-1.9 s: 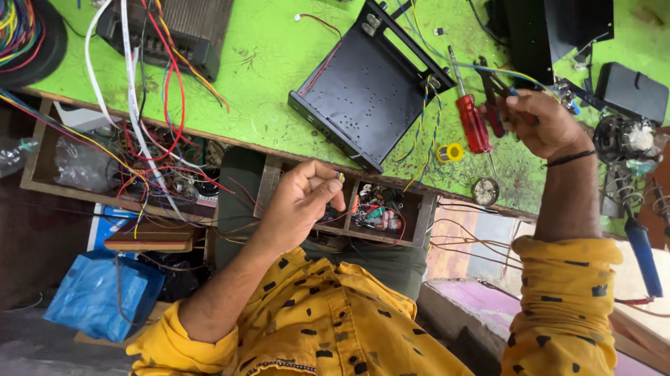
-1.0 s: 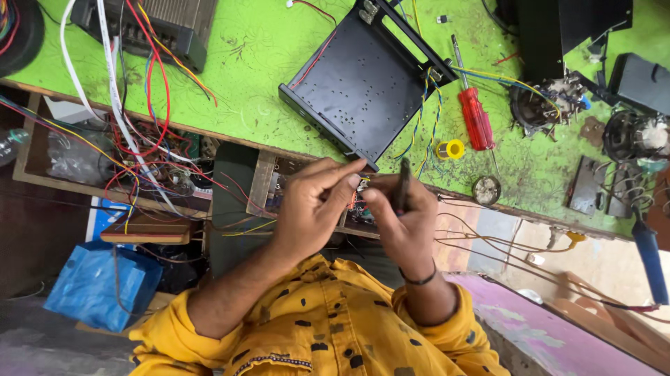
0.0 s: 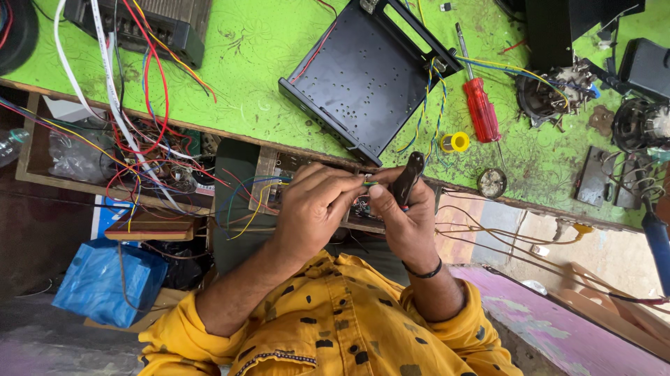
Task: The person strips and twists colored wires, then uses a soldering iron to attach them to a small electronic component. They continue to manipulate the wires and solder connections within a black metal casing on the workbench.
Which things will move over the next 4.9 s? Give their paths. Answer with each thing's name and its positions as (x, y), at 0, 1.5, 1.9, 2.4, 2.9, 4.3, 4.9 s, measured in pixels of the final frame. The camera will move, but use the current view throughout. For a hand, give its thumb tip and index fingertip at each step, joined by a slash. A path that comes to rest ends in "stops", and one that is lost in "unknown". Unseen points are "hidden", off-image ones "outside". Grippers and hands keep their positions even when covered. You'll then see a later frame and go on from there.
wire stripper with red and dark handles: (404, 183) (395, 186) (387, 203) (379, 208) (378, 211) (377, 219) (365, 212)
bunch of thin yellow, green and blue wires: (274, 186) (282, 217) (280, 214) (280, 219) (280, 219) (274, 222) (272, 225)
left hand: (359, 189)/(359, 178) (358, 192)/(353, 191) (359, 191)/(358, 186) (359, 198)/(359, 191) (362, 200)/(359, 193) (346, 194)/(349, 185) (347, 199)/(347, 197)
right hand: (375, 189)/(374, 182) (375, 189)/(373, 187) (382, 207)/(387, 182) (376, 217)/(379, 193) (378, 221)/(380, 201) (369, 226)/(369, 212) (362, 220)/(363, 193)

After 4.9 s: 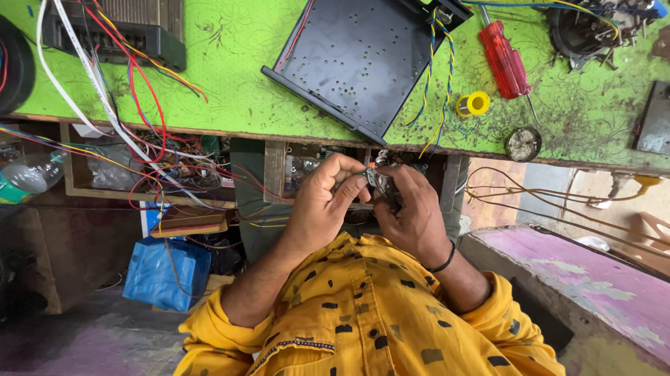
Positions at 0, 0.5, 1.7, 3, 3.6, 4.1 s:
wire stripper with red and dark handles: (385, 189) (383, 191) (385, 215) (382, 190) stops
left hand: (364, 179)/(363, 176) (361, 184)/(359, 180) (355, 197)/(348, 201) (358, 177)/(360, 174) (360, 179)/(362, 178) (362, 181)/(363, 182)
right hand: (383, 199)/(380, 170) (382, 202)/(380, 175) (382, 224)/(371, 222) (377, 201)/(376, 174) (379, 202)/(381, 189) (383, 203)/(391, 199)

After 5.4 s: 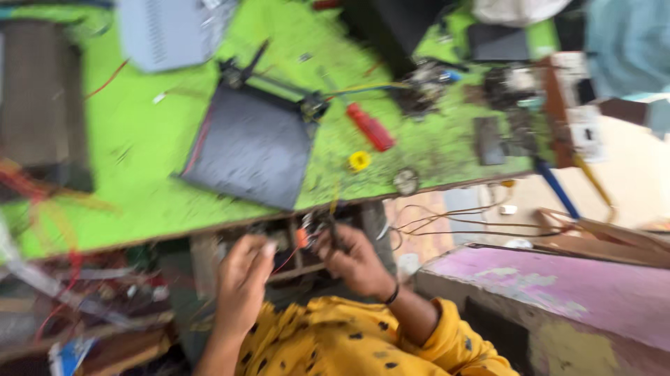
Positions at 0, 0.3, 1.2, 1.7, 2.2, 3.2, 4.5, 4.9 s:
wire stripper with red and dark handles: (330, 237) (320, 239) (320, 243) (319, 247) (321, 251) (324, 251) (435, 107) (428, 116)
bunch of thin yellow, green and blue wires: (228, 290) (225, 292) (235, 301) (235, 303) (236, 305) (237, 306) (221, 306) (212, 310)
left hand: (270, 246)/(274, 249) (271, 247)/(277, 244) (293, 240)/(297, 243) (289, 240)/(295, 242) (290, 241)/(295, 246) (291, 244)/(297, 250) (268, 242)/(273, 232) (266, 254)/(265, 245)
right hand: (326, 250)/(320, 246) (317, 251)/(319, 242) (317, 253)/(312, 232) (315, 259)/(312, 239) (317, 261)/(314, 247) (323, 261)/(327, 252) (415, 100)/(429, 81) outside

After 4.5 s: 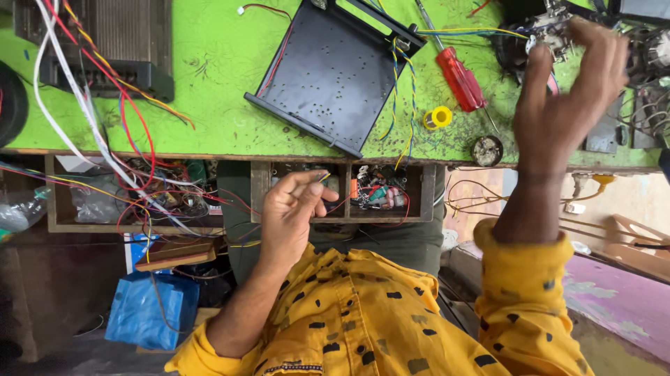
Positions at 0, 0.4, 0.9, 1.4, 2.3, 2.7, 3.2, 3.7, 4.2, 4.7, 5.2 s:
wire stripper with red and dark handles: (546, 68) (534, 79) stops
bunch of thin yellow, green and blue wires: (267, 235) (259, 236) (258, 236) (269, 229) (276, 233) (272, 235) (291, 236) (298, 235) (289, 237) (284, 235) (276, 237)
small round tin of flux: (487, 150) (487, 150) (487, 150) (505, 146) (370, 175) (373, 178) (450, 139) (450, 139) (461, 138) (375, 192) (362, 198)
left hand: (319, 185)/(325, 176) (315, 196)/(315, 187) (307, 187)/(311, 184) (339, 183)/(340, 178) (344, 184)/(342, 194) (335, 188)/(335, 194) (366, 218)/(359, 221) (376, 228)/(368, 227) (356, 197)/(356, 200) (354, 193)/(351, 197) (342, 188)/(336, 195)
right hand: (524, 55)/(552, 32) outside (511, 256)/(498, 228) (487, 152)/(527, 136) (365, 198)/(379, 147) (384, 198)/(396, 155) (467, 145)/(483, 129) (483, 104)/(490, 93) (447, 151)/(485, 125) (373, 213)/(393, 170) (361, 223)/(372, 177)

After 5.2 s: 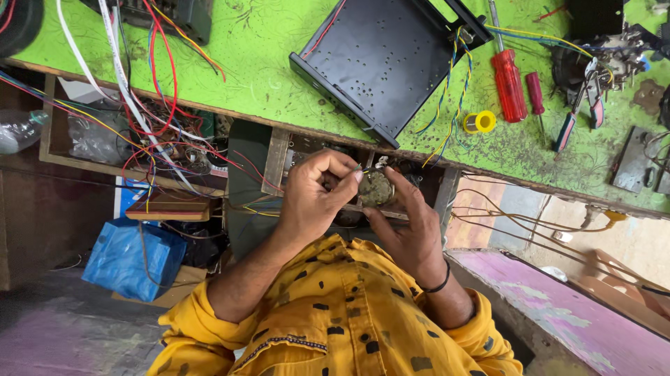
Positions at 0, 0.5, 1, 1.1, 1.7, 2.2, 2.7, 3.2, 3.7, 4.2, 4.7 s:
bunch of thin yellow, green and blue wires: (282, 211) (280, 210) (281, 210) (281, 210) (281, 210) (284, 210) (284, 211) (284, 211) (299, 213) (292, 170) (268, 62)
small round tin of flux: (376, 188) (374, 187) (380, 183) (381, 182) (378, 182) (384, 177) (378, 181) (379, 181) (541, 118) stops
black metal casing: (387, 54) (387, 54) (387, 54) (387, 54) (387, 54) (387, 54) (387, 54) (387, 54) (387, 54) (382, 47) (347, 50)
left hand: (359, 175)/(351, 181) (357, 176)/(350, 180) (357, 177)/(352, 184) (356, 176)/(351, 185) (355, 176)/(349, 187) (360, 185)/(356, 194) (361, 187)/(355, 194) (361, 187)/(358, 191) (332, 165)/(332, 166) (271, 116)/(266, 113) outside
right hand: (369, 213)/(391, 169) (371, 213)/(385, 173) (376, 207)/(394, 165) (377, 205)/(396, 164) (377, 205)/(390, 168) (385, 197)/(400, 160) (383, 201)/(393, 167) (392, 198)/(407, 164) (528, 135)/(573, 118) (431, 59)/(463, 14) (410, 70)/(419, 39)

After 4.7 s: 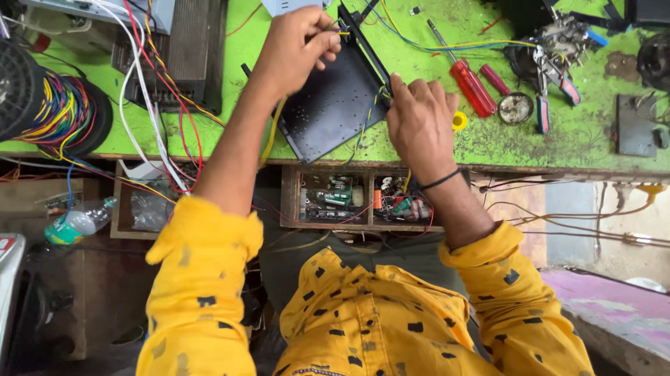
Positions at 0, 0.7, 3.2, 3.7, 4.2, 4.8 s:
bunch of thin yellow, green and blue wires: (275, 123) (249, 67) hidden hidden (233, 90) (245, 85)
blue-handled soldering iron: hidden hidden (538, 221) (538, 219) (544, 218) (404, 123)
right hand: (393, 101)/(393, 74) (632, 200)/(636, 194) (539, 229)/(562, 227) (541, 227)/(565, 225) (552, 230)/(574, 224) (395, 131)/(415, 122)

